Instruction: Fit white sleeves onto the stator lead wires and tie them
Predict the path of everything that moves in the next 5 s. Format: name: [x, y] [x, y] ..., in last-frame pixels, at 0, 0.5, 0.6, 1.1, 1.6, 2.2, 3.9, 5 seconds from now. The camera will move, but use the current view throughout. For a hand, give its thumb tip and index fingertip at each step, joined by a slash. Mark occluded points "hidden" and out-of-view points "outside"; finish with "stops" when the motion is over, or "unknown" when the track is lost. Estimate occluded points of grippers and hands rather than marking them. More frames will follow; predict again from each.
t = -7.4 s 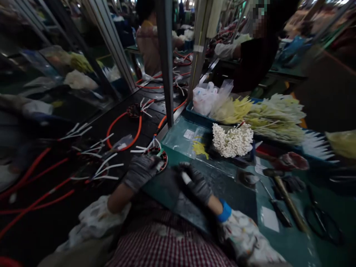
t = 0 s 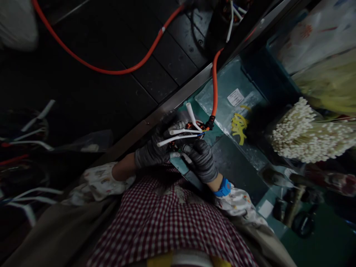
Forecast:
stator with orange cable and white-sleeved leads: [184, 135] [188, 135] [189, 135] [191, 136] [189, 133] [193, 134] [185, 134] hidden
flat white plastic tool: hidden hidden hidden hidden hidden hidden [299, 189] [200, 158]
right hand: [180, 146]/[175, 145] [189, 150]/[190, 144] [190, 146]/[198, 131] [188, 146]/[193, 131] [190, 148]/[191, 136] [196, 143]/[201, 126] [280, 179]/[280, 181] [194, 162]/[188, 156]

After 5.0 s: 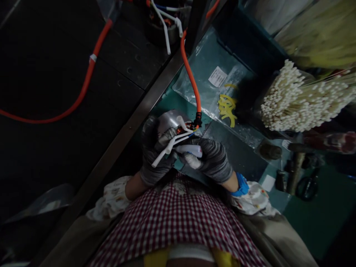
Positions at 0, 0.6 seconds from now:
flat white plastic tool: [189, 151] [196, 146]
right hand: [183, 155]/[177, 150] [189, 147]/[184, 144]

